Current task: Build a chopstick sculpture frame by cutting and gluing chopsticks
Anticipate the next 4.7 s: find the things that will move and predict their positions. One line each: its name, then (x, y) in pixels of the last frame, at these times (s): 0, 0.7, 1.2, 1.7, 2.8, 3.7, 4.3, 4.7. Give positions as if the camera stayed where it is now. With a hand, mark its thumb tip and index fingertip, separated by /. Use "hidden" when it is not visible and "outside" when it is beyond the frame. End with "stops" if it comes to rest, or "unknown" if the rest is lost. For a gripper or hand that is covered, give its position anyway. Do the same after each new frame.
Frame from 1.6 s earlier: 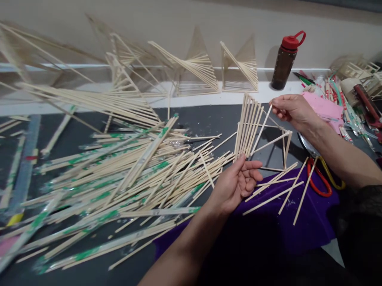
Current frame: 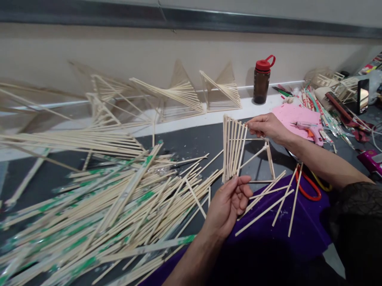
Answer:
short wooden chopstick: (242, 149) (244, 150) (244, 151) (243, 151) hidden (311, 255) (313, 275) (280, 236)
left hand: (242, 174)/(249, 181) (241, 176)/(250, 180) (238, 176)/(247, 179) (240, 176)/(245, 182) (240, 178)/(245, 186) (221, 215)/(234, 215) (335, 270)/(321, 249) (299, 225)/(289, 216)
right hand: (247, 125)/(245, 128) (247, 126)/(247, 129) (246, 126)/(247, 129) (248, 127)/(251, 132) (235, 176)/(238, 176) outside/(309, 284) (324, 253)/(325, 250) (291, 220)/(290, 214)

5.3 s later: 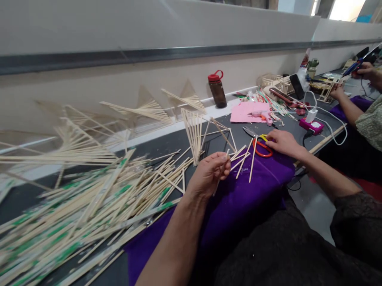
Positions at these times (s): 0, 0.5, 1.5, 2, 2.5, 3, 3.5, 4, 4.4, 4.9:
short wooden chopstick: (221, 173) (221, 171) (216, 170) (218, 165) (227, 166) (223, 165) (226, 165) (228, 165) stops
scissors with red and yellow handles: (258, 141) (259, 140) (273, 133) (248, 165) stops
left hand: (231, 159)/(226, 161) (224, 155)/(223, 157) (220, 155)/(220, 155) (223, 159)/(222, 157) (229, 163)/(229, 159) (227, 162)/(226, 159) (230, 160)/(229, 163) (231, 161)/(232, 165) stops
right hand: (268, 141)/(267, 141) (269, 141)/(268, 138) (266, 138)/(261, 119) (249, 183)/(243, 152) (247, 180)/(241, 156) (252, 165)/(244, 157) (245, 178)/(243, 152) (248, 170)/(242, 158) (251, 165)/(244, 157) (246, 179)/(241, 154)

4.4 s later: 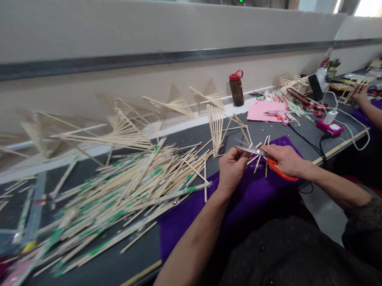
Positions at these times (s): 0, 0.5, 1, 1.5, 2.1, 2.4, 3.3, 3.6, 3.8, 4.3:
short wooden chopstick: (247, 156) (248, 155) (249, 157) (248, 156) (249, 157) (249, 157) (245, 158) (242, 159) (240, 161) (244, 153)
scissors with red and yellow handles: (267, 157) (267, 158) (267, 160) (265, 157) (268, 159) (267, 159) (280, 138) (280, 142) stops
left hand: (249, 153)/(248, 157) (249, 152)/(250, 157) (250, 154)/(251, 159) (251, 153)/(249, 152) (252, 152)/(252, 155) (251, 152)/(251, 158) (249, 146)/(251, 149) (248, 145)/(252, 149) (243, 144)/(250, 143) (238, 142)/(245, 139)
right hand: (267, 160)/(260, 152) (261, 173)/(258, 149) (267, 163)/(259, 153) (263, 165)/(258, 150) (263, 170)/(257, 152) (268, 164)/(259, 153) (281, 142)/(282, 128) (279, 143)/(284, 139) (267, 144)/(268, 144) (243, 148)/(244, 151)

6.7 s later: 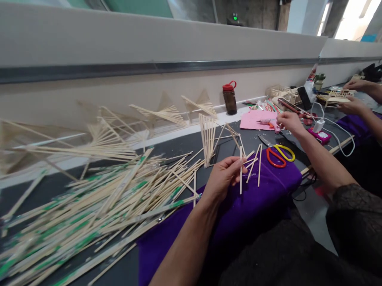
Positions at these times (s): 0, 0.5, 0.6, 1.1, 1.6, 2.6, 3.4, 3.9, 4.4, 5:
short wooden chopstick: (241, 170) (242, 170) (241, 171) (240, 169) (239, 168) (239, 167) (240, 167) (240, 168) (239, 167) (218, 153)
pink hot glue gun: (272, 123) (272, 115) (272, 114) (275, 99) (264, 139) (270, 139) (271, 138) (270, 138) (270, 139) (274, 149)
left hand: (247, 159)/(245, 163) (248, 161)/(246, 164) (248, 161)/(247, 164) (246, 159)/(245, 162) (240, 157)/(244, 160) (240, 157)/(244, 160) (240, 157)/(245, 159) (240, 158)/(245, 160) (240, 157)/(244, 160) (214, 145)/(217, 148)
right hand: (279, 119)/(278, 121) (273, 121)/(278, 118) (275, 119)/(280, 116) (276, 109)/(275, 109) (270, 147)/(269, 147) (272, 149)/(273, 149) (272, 148)/(273, 149) (272, 148)/(272, 148) (272, 148)/(272, 150) (275, 158)/(273, 162)

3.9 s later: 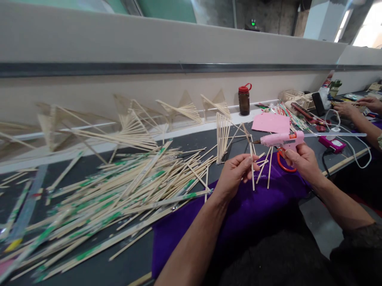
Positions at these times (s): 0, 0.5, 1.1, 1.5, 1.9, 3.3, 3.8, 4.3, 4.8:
short wooden chopstick: (252, 167) (252, 167) (234, 151) (228, 150) stops
pink hot glue gun: (285, 141) (284, 141) (287, 151) (284, 160) (282, 160) stops
left hand: (254, 157)/(257, 160) (254, 156)/(257, 160) (230, 143)/(233, 146) (224, 140)/(227, 144) stops
right hand: (286, 151)/(285, 151) (285, 151)/(285, 153) (288, 161)/(285, 165) (284, 171)/(285, 172) (284, 171)/(285, 171) (283, 170)/(284, 168) (284, 171)/(285, 170) stops

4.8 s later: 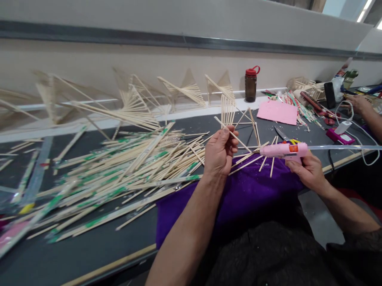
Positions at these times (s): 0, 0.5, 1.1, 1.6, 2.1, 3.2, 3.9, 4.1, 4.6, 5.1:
short wooden chopstick: (233, 135) (230, 134) (232, 134) (235, 137) (238, 137) (246, 151) (241, 138) (239, 121) (240, 94) (232, 112)
pink hot glue gun: (286, 152) (282, 156) (292, 110) (289, 117) (290, 120) (288, 120) hidden hidden hidden hidden
left hand: (231, 124)/(233, 129) (227, 123)/(229, 128) (232, 125)/(232, 130) (235, 127)/(235, 131) (237, 129)/(237, 132) (249, 140)/(245, 145) (244, 127)/(243, 138) (243, 113)/(242, 123) (227, 134)/(230, 142) (226, 136)/(237, 136)
right hand: (288, 163)/(290, 162) (285, 167)/(287, 168) (290, 114)/(292, 116) (289, 117)/(292, 117) (292, 122)/(293, 124) (247, 154)/(248, 155) (243, 118)/(243, 123) (235, 107)/(235, 112) (236, 76)/(243, 83) (230, 99)/(236, 103)

